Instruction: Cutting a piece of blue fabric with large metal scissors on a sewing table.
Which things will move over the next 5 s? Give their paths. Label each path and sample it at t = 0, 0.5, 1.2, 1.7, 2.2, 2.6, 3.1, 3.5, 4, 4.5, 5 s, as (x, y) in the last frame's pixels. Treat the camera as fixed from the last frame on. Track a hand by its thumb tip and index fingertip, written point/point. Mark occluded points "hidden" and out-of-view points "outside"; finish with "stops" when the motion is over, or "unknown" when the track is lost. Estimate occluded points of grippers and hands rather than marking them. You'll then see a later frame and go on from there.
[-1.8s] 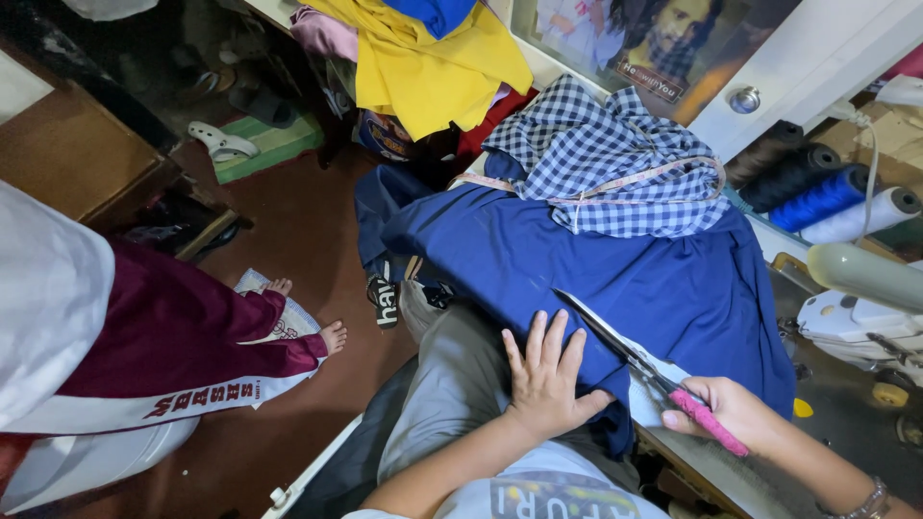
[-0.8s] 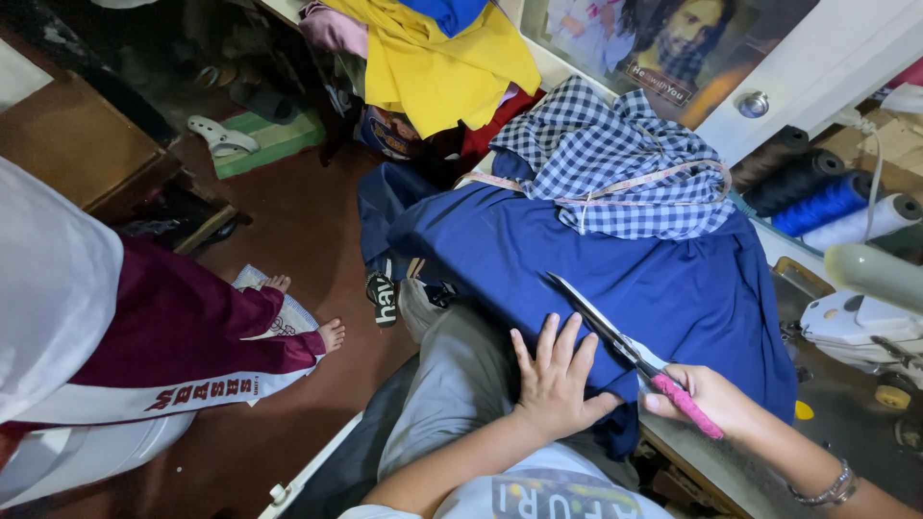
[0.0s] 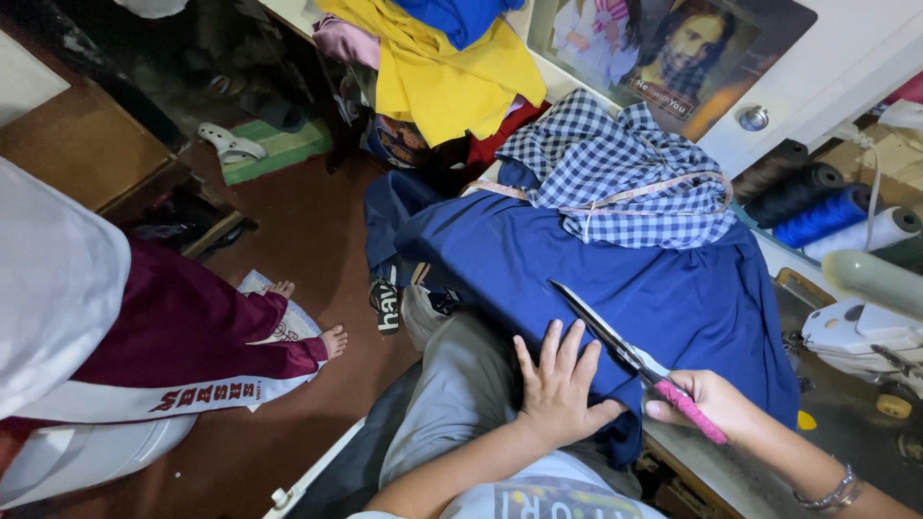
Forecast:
large metal scissors with pink handle: (640, 365) (619, 346) (691, 381) (617, 258) (629, 230) (651, 223) (648, 221) (638, 226) (636, 230) (630, 235) (629, 237)
large navy blue fabric: (640, 296) (640, 298) (657, 299) (650, 349) (638, 334) (636, 312) (630, 302) (625, 301) (631, 313) (627, 316) (620, 316)
left hand: (625, 407)/(595, 344) (629, 407)/(596, 345) (646, 401)/(645, 408) (738, 480)/(754, 461) (558, 263)/(561, 249) (536, 229)/(523, 217) (547, 216)/(541, 212) (501, 193)/(498, 189) (538, 300)/(508, 254) (614, 408)/(610, 362) (521, 291)/(494, 246)
right hand: (644, 410)/(684, 409) (623, 387)/(661, 388) (715, 441)/(746, 437) (613, 306)/(653, 308) (642, 284)/(654, 284) (667, 279)/(672, 269) (668, 283)/(667, 269) (644, 279)/(662, 277) (634, 276)/(658, 282) (619, 281)/(660, 290) (621, 286)/(652, 289)

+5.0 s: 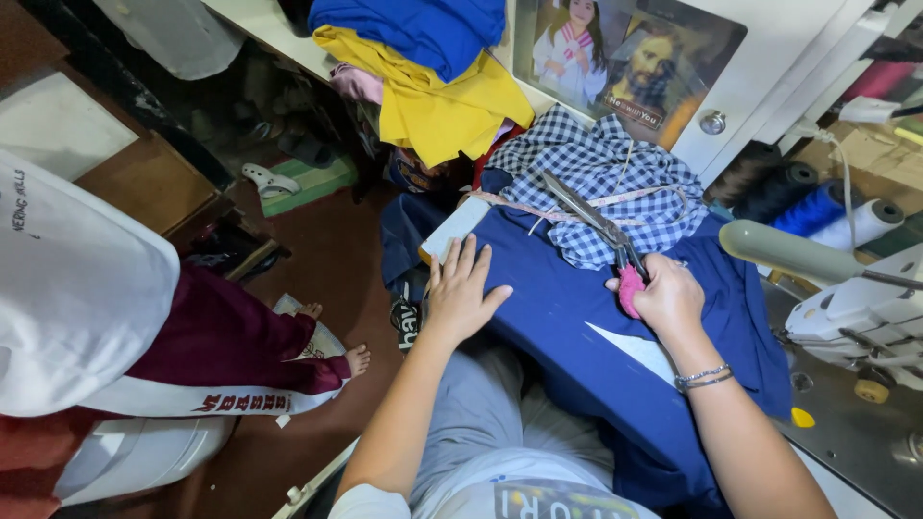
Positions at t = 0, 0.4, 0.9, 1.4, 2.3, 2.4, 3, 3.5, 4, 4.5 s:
large metal scissors with pink handle: (616, 236) (612, 233) (666, 348) (709, 386) (676, 371) (673, 372) (670, 375) (669, 373) (653, 366) (648, 361)
large navy blue fabric: (606, 308) (607, 305) (628, 295) (634, 301) (633, 297) (633, 297) (632, 296) stops
left hand: (510, 287)/(487, 248) (595, 387)/(587, 346) (597, 392)/(593, 358) stops
right hand: (611, 282)/(642, 285) (611, 278)/(646, 285) (693, 406)/(722, 385) (758, 444)/(796, 427) (705, 419)/(736, 403) (704, 422)/(731, 406) (695, 424)/(726, 412) (695, 422)/(731, 409) (682, 415)/(710, 400) (674, 403)/(700, 397)

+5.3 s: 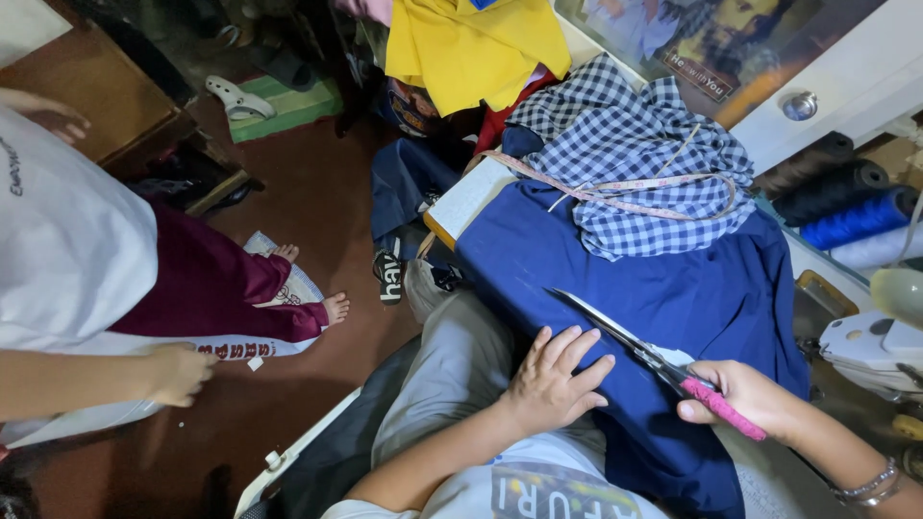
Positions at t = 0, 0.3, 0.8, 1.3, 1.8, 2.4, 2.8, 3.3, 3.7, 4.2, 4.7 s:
large metal scissors with pink handle: (656, 362) (655, 361) (631, 344) (629, 340) (628, 341) (608, 328) (608, 326) (590, 309) (584, 303) (584, 304) (563, 290)
right hand: (671, 409)/(706, 404) (669, 409)/(705, 405) (647, 391)/(675, 384) (644, 390)/(677, 384) (642, 389)/(678, 383) (622, 374)/(652, 369) (623, 373)/(657, 369) (606, 354)/(631, 350) (604, 351)/(630, 345) (601, 350)/(636, 346) (579, 334)/(612, 324)

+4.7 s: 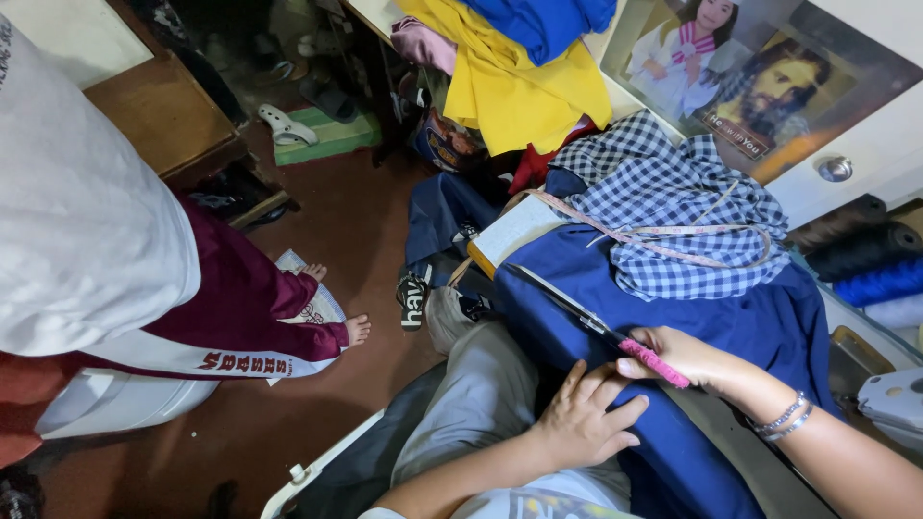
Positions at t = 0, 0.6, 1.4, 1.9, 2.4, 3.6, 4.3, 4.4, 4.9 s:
large metal scissors with pink handle: (597, 326) (597, 325) (589, 328) (586, 329) (590, 332) (582, 335) (590, 352) (587, 354) (581, 349)
left hand: (637, 442)/(643, 401) (576, 367)/(559, 336) (551, 312)/(501, 274) (551, 314)/(503, 270) (550, 315)/(504, 270) (510, 281)/(489, 276) (511, 292)/(509, 282) (519, 295)/(508, 279) (519, 296)/(503, 276)
right hand: (613, 370)/(646, 363) (611, 365)/(636, 364) (606, 366)/(623, 371) (602, 365)/(617, 370) (606, 371)/(620, 377) (592, 377)/(613, 384) (607, 391)/(634, 399) (604, 392)/(632, 400) (597, 395)/(631, 399)

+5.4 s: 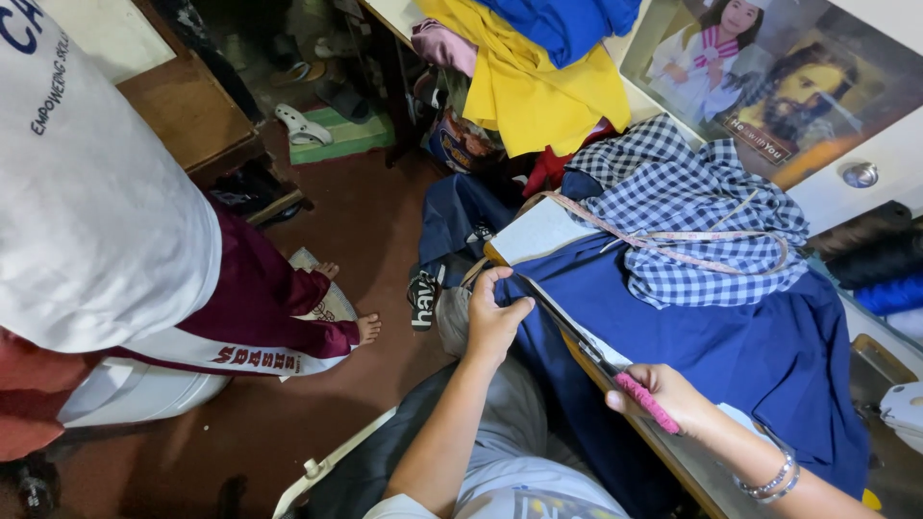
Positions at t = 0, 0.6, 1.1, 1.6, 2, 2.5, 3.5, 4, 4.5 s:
large metal scissors with pink handle: (593, 353) (584, 340) (582, 343) (581, 343) (580, 346) (567, 337) (699, 355) (713, 371) (717, 376)
large navy blue fabric: (715, 339) (714, 340) (713, 342) (713, 338) (711, 338) (707, 338) (742, 348) stops
navy blue fabric strip: hidden hidden hidden hidden hidden hidden (580, 436) outside outside
left hand: (528, 300)/(511, 274) (529, 299)/(497, 266) (526, 298)/(501, 274) (501, 275)/(504, 275) (503, 278)/(511, 284) (508, 281)/(515, 291) (476, 332)/(477, 342) (472, 456)/(480, 461) (409, 416)/(414, 413)
right hand: (603, 399)/(645, 401) (595, 388)/(628, 388) (594, 389)/(635, 390) (593, 393)/(635, 392) (594, 396)/(630, 395) (577, 383)/(615, 382) (715, 404)/(750, 433) (696, 465)/(723, 443) outside

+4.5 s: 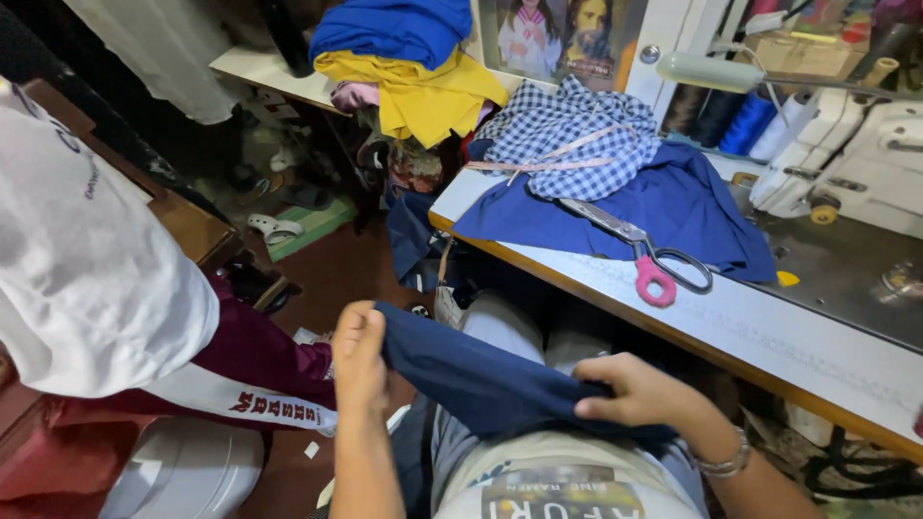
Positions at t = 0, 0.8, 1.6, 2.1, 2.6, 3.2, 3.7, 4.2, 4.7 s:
navy blue fabric strip: (498, 386) (493, 361) (541, 344) (555, 339) (511, 337) (506, 335) (519, 306) (515, 295) (587, 321)
left hand: (377, 315)/(383, 319) (333, 313)/(339, 314) (369, 280)/(374, 277) (546, 316)/(542, 307) (485, 306)/(488, 309) (505, 315)/(507, 325) (493, 284)/(499, 281) (484, 277)/(497, 270) (445, 284)/(440, 272)
right hand: (576, 412)/(583, 403) (634, 422)/(633, 399) (652, 311)/(642, 310) (567, 295)/(554, 291) (526, 373)/(521, 365) (588, 350)/(566, 347) (537, 341)/(538, 300) (527, 341)/(531, 303) (690, 280)/(680, 278)

